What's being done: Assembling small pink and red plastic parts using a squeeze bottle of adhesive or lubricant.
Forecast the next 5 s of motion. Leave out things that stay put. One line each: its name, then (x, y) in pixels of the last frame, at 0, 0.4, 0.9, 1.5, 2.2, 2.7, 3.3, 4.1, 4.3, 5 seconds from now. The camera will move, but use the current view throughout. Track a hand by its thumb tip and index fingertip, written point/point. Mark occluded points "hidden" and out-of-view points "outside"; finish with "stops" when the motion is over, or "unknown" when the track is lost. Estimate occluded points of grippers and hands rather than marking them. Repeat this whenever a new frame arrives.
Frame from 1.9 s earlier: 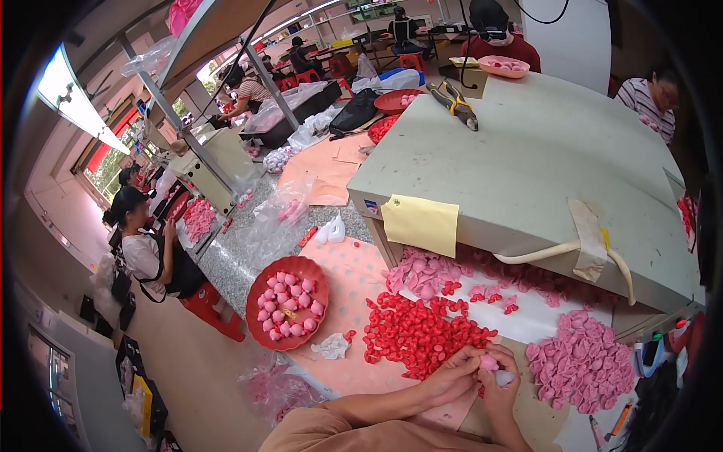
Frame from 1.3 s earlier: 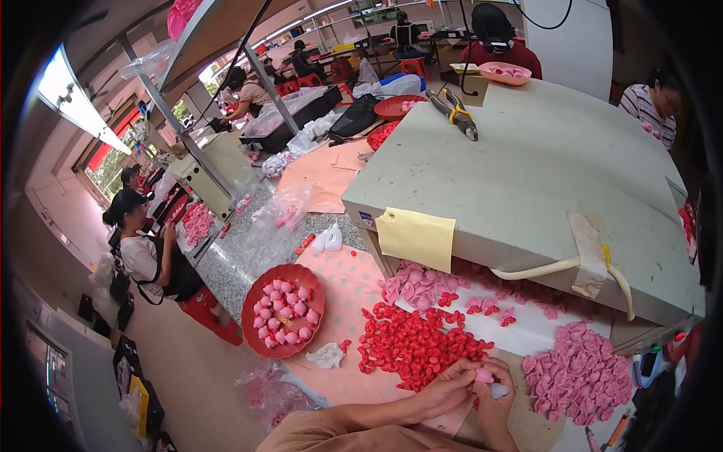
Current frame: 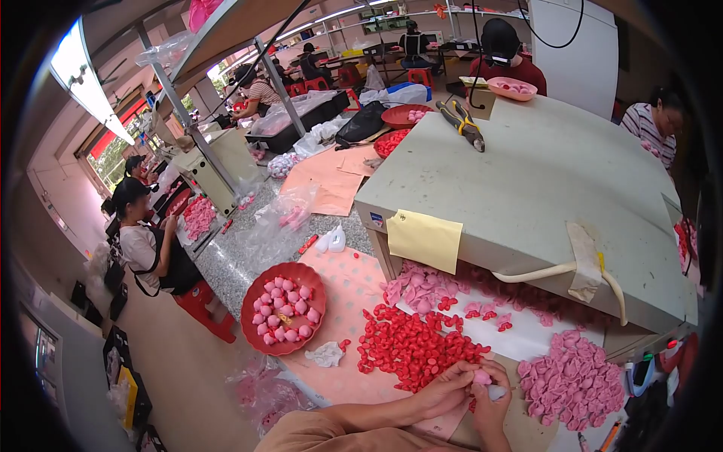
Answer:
translucent squeeze bottle: (496, 392) (496, 393) (495, 392) (496, 393) (493, 395) (484, 389) (480, 385) (487, 392) (497, 393) (497, 391)
pink plastic ball with red piece: (481, 377) (481, 378) (481, 378) (481, 378) (480, 381) (469, 372) (468, 369) (472, 377) (483, 378) (483, 376)
right hand: (475, 386)/(484, 369) (475, 386)/(484, 369) (475, 387)/(483, 370) (475, 387)/(484, 370) (472, 389)/(482, 373) (465, 382)/(472, 366) (463, 379)/(468, 363) (465, 384)/(473, 370) (470, 387)/(479, 371) (476, 384)/(484, 369)

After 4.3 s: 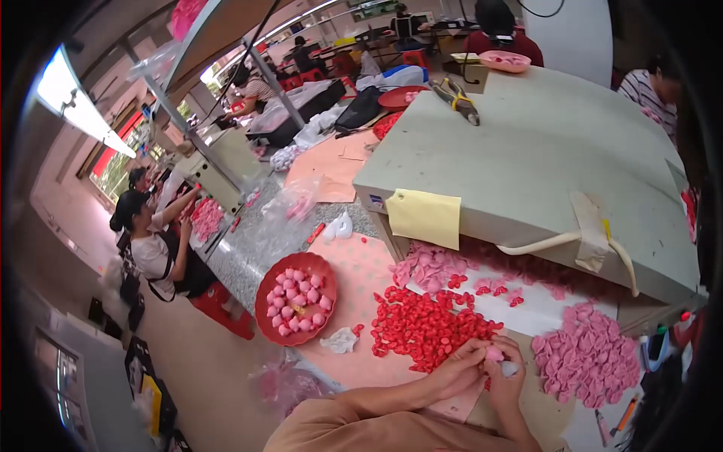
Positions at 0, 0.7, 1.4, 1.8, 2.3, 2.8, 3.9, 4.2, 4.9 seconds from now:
right hand: (482, 364)/(490, 347) (488, 360)/(494, 344) (485, 361)/(493, 343) (486, 361)/(494, 344) (488, 359)/(494, 343) (492, 357)/(498, 341) stops

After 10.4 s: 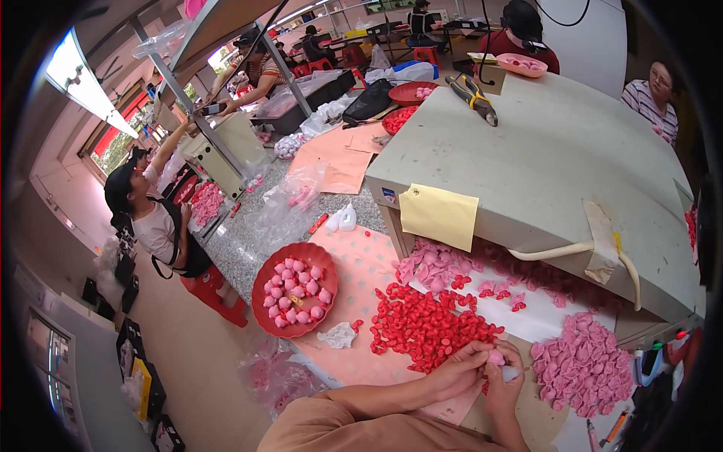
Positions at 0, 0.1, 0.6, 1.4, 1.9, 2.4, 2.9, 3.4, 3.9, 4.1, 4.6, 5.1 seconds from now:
translucent squeeze bottle: (509, 373) (511, 373) (507, 371) (508, 364) (509, 364) (513, 364) (513, 366) (516, 354) (514, 355) (515, 357) (513, 353) (520, 356)
pink plastic ball with red piece: (496, 358) (497, 358) (492, 356) (486, 340) (493, 343) (497, 344) (495, 346) (493, 342) (491, 346) (491, 348) (487, 345) (495, 346)
left hand: (480, 355)/(486, 351) (482, 354)/(488, 350) (477, 352)/(483, 345) (477, 332)/(493, 327) (482, 340)/(491, 332) (488, 351)/(498, 331) (486, 351)/(493, 333) (484, 342)/(490, 331) (484, 348)/(489, 338) stops
right hand: (487, 365)/(498, 349) (488, 365)/(499, 349) (483, 364)/(492, 347) (485, 360)/(503, 336) (490, 356)/(504, 337) (494, 356)/(505, 339) (492, 358)/(502, 341) (499, 350)/(498, 335) (496, 354)/(493, 340) (496, 354)/(495, 340) (494, 353)/(493, 340) (500, 353)/(501, 338)

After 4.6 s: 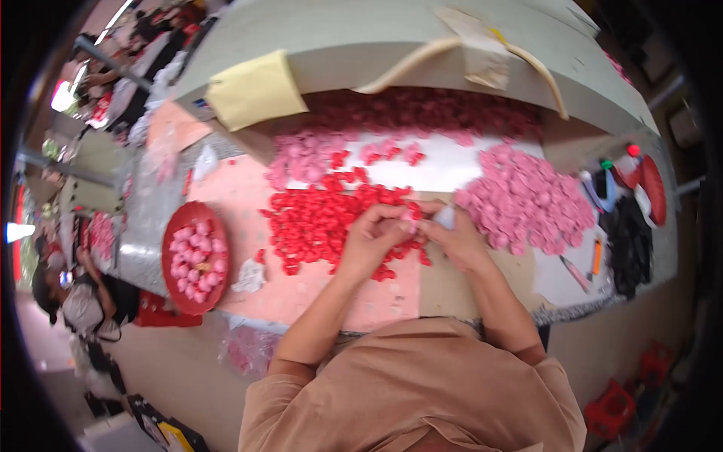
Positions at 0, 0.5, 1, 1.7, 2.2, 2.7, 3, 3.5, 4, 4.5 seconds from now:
translucent squeeze bottle: (445, 217) (455, 217) (458, 218) (449, 220) (450, 226) (448, 227) (444, 226) (474, 222) (504, 203) (480, 206)
pink plastic ball with red piece: (411, 218) (421, 216) (424, 219) (417, 217) (418, 213) (416, 212) (405, 212) (202, 256) hidden hidden
left hand: (405, 225)/(406, 212) (412, 223)/(413, 210) (416, 225)/(418, 213) (410, 226)/(411, 210) (413, 227)/(413, 204) (414, 227)/(413, 196) (399, 219)/(399, 196) (212, 249)/(203, 241) (353, 180)/(345, 160) (393, 178)/(398, 161)
right hand: (422, 224)/(416, 211) (430, 221)/(424, 206) (432, 222)/(426, 206) (427, 225)/(419, 210) (427, 227)/(427, 194) (424, 225)/(426, 202) (420, 225)/(419, 201) (479, 198)/(459, 194) (505, 186)/(502, 173) (464, 197)/(462, 187)

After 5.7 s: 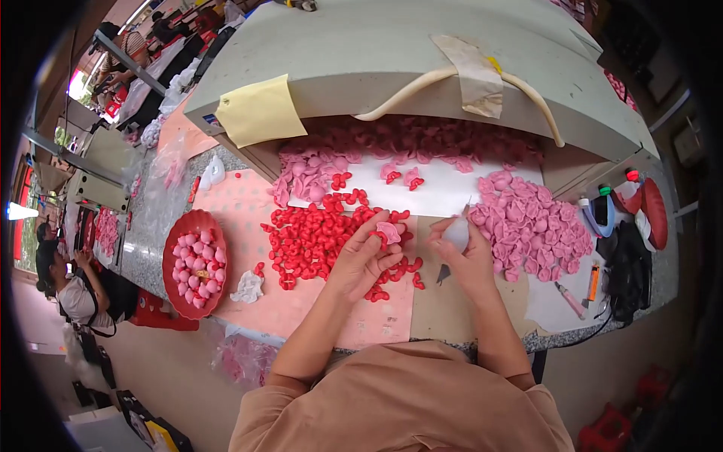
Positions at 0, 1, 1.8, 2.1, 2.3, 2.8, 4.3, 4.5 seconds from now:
translucent squeeze bottle: (456, 235) (456, 244) (454, 246) stops
pink half shell with red piece: (387, 234) (401, 247) (402, 247) (402, 248) (402, 247) stops
left hand: (372, 236)/(384, 212) (384, 236)/(407, 230) (385, 236)/(408, 231) (386, 235)/(408, 232) (386, 236)/(409, 232) (386, 235)/(409, 233) (387, 236)/(406, 229) (387, 235)/(406, 228)
right hand: (435, 242)/(440, 228) (449, 245)/(460, 238) (441, 247)/(455, 241) stops

